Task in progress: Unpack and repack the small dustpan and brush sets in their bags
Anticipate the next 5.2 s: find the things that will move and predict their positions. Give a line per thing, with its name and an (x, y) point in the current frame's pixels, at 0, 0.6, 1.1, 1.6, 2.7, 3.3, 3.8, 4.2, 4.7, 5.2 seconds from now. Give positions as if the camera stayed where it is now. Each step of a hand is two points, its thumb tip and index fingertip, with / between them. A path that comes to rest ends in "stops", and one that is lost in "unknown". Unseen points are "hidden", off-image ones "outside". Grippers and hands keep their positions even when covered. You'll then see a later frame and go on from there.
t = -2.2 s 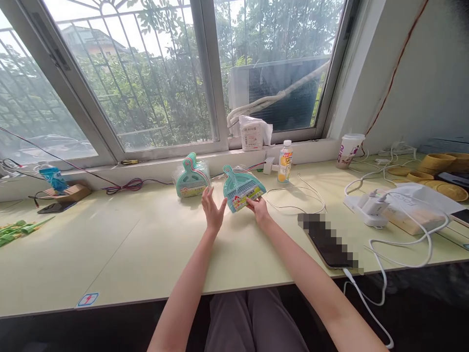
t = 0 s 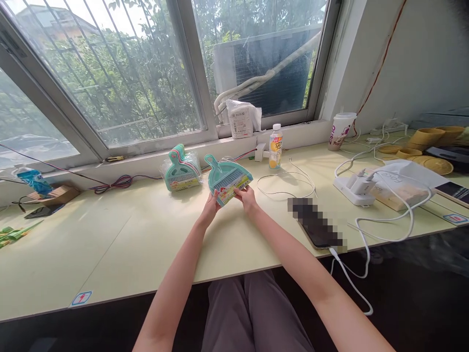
bagged teal dustpan and brush set: (228, 180) (227, 177) (212, 192) (224, 182) (215, 186) (220, 188) (225, 189) (225, 189) (241, 176) (245, 174)
left hand: (218, 187)/(222, 184) (208, 187)/(223, 183) (206, 189)/(218, 187) (220, 193)/(217, 182) (207, 195)/(211, 193) (217, 199)/(218, 194) (215, 193)/(219, 190) (216, 197)/(213, 192) (188, 195)/(191, 194) (185, 198)/(191, 196)
right hand: (232, 188)/(238, 185) (233, 187)/(238, 183) (222, 199)/(222, 193) (231, 190)/(234, 187) (236, 185)/(233, 185) (241, 184)/(238, 187) (242, 189)/(239, 183) (236, 193)/(238, 185) (249, 181)/(252, 177) (254, 171)/(257, 165)

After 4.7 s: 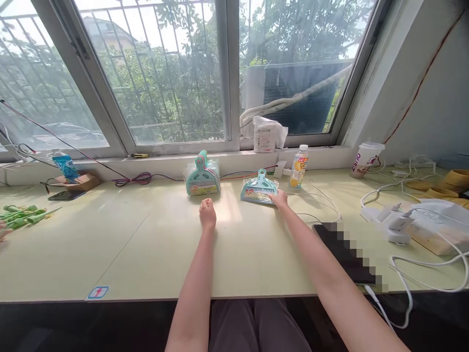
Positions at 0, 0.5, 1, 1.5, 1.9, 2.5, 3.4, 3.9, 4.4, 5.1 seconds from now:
teal dustpan: (202, 181) (202, 181) (200, 184) (219, 197) (231, 203) (235, 197) (240, 200) (241, 207) (244, 201) (237, 198)
teal brush with blue bristles: (202, 179) (202, 179) (200, 182) (218, 195) (230, 200) (232, 194) (237, 199) (239, 207) (242, 201) (234, 196)
colorful paper label: (204, 190) (204, 190) (200, 193) (222, 208) (233, 212) (242, 203) (251, 203) (252, 209) (255, 203) (261, 194)
clear plastic bag: (202, 180) (202, 180) (200, 183) (218, 196) (231, 202) (235, 196) (231, 198) (223, 199) (216, 204) (204, 211)
left hand: (209, 201)/(211, 201) (206, 204)/(211, 203) (201, 204)/(207, 202) (208, 196)/(202, 194) (226, 200)/(223, 202) (225, 201)/(228, 198) (210, 194)/(211, 196) (220, 198)/(216, 197) unknown
right hand: (269, 196)/(272, 193) (275, 187)/(278, 181) (210, 197)/(214, 190) (235, 208)/(232, 204) (246, 207)/(243, 204) (244, 201)/(249, 198) (249, 200)/(251, 195) (250, 207)/(248, 199) (255, 201)/(256, 195) (265, 192)/(262, 198)

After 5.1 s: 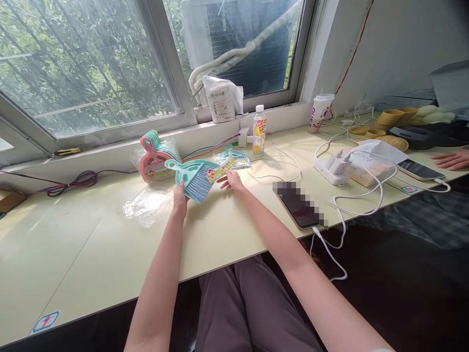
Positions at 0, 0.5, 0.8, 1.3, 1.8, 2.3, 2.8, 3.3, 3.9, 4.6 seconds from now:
teal dustpan: (196, 179) (200, 181) (214, 185) (214, 187) (211, 187) (205, 189) (197, 196) (198, 197) (211, 205) (218, 201)
teal brush with blue bristles: (193, 178) (198, 179) (209, 181) (210, 181) (209, 182) (214, 183) (238, 191) (239, 190) (222, 197) (215, 201)
colorful paper label: (221, 170) (273, 172) stops
left hand: (184, 179)/(188, 178) (184, 179)/(189, 180) (199, 180)/(204, 178) (195, 179)/(199, 173) (197, 181)/(199, 174) (189, 183)/(190, 175) (181, 195)/(183, 195) (180, 194)/(181, 195) (196, 196)/(195, 201) (197, 197)/(203, 194)
right hand: (225, 167)/(223, 173) (254, 163)/(244, 163) (206, 175)/(207, 175) (208, 175)/(212, 176) (208, 175)/(212, 178) (211, 172)/(214, 175) (229, 182)/(234, 180) (231, 182)/(235, 179) (214, 186)/(217, 185) (205, 199)/(207, 196)

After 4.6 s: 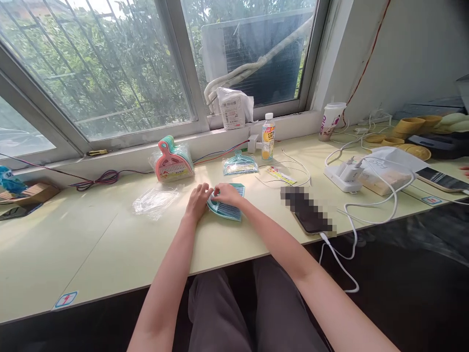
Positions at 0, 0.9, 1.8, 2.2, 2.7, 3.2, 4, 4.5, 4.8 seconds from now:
teal dustpan: (226, 201) (223, 194) (210, 187) (210, 187) (211, 186) (206, 183) stops
teal brush with blue bristles: (223, 201) (219, 190) (208, 185) (208, 185) (209, 184) (202, 181) stops
colorful paper label: (281, 177) (281, 177) (279, 176) (273, 175) (227, 165) (208, 187) stops
left hand: (205, 196)/(211, 194) (204, 183)/(201, 175) (201, 187)/(202, 183) (201, 187)/(202, 184) (200, 183)/(203, 182) (193, 181)/(200, 179) (199, 191)/(200, 182) stops
right hand: (213, 199)/(215, 196) (214, 184)/(218, 183) (266, 175)/(263, 174) (270, 176)/(267, 174) (227, 170)/(227, 160) (206, 191)/(201, 189) (216, 182)/(213, 175) (220, 180)/(223, 173) (217, 185)/(218, 180)

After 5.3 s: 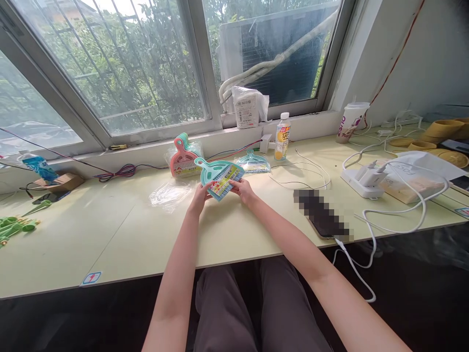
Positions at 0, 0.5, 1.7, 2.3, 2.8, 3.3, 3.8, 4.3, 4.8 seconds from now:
teal dustpan: (221, 178) (225, 176) (218, 188) (222, 182) (223, 176) (224, 171) (225, 179) stops
teal brush with blue bristles: (218, 176) (222, 174) (215, 187) (219, 180) (220, 173) (221, 169) (222, 178) stops
clear plastic bag: (171, 195) (171, 196) (189, 173) (196, 169) (193, 164) (191, 164) stops
left hand: (213, 181)/(215, 179) (197, 191)/(198, 191) (197, 191)/(203, 180) (199, 190)/(209, 177) (203, 187)/(179, 178) (184, 182)/(171, 189) (184, 185)/(177, 181) (164, 183)/(175, 178) (189, 181)/(191, 174)

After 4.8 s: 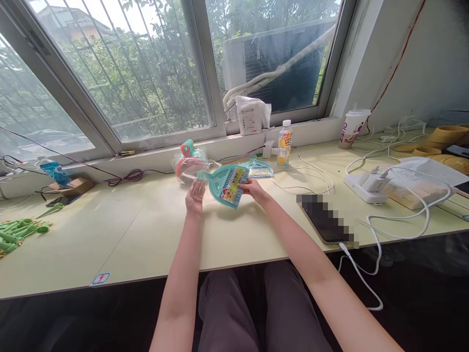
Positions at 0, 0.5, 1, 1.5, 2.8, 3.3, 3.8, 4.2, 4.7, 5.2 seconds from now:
teal brush with blue bristles: (224, 183) (223, 181) (225, 176) (225, 174) (227, 173) (225, 174) (216, 182) (216, 181) (223, 175) (228, 173)
clear plastic bag: (196, 173) (205, 176) (215, 171) (217, 169) (221, 169) (217, 170) (210, 179) (211, 178) (220, 171) (227, 172)
left hand: (194, 186)/(196, 179) (210, 186)/(212, 183) (221, 185)/(223, 181) (222, 185)/(217, 178) (217, 189)/(225, 185) (224, 189)/(227, 181) (226, 188)/(226, 174) (229, 190)/(234, 177) (214, 179)/(217, 177) (226, 185)/(225, 180)
right hand: (236, 184)/(237, 182) (233, 184)/(235, 182) (233, 181)/(236, 180) (233, 180)/(237, 179) (235, 180)/(239, 179) (232, 181)/(235, 179) (225, 189)/(227, 184) (226, 187)/(228, 183) (232, 180)/(236, 179) (235, 180)/(239, 179)

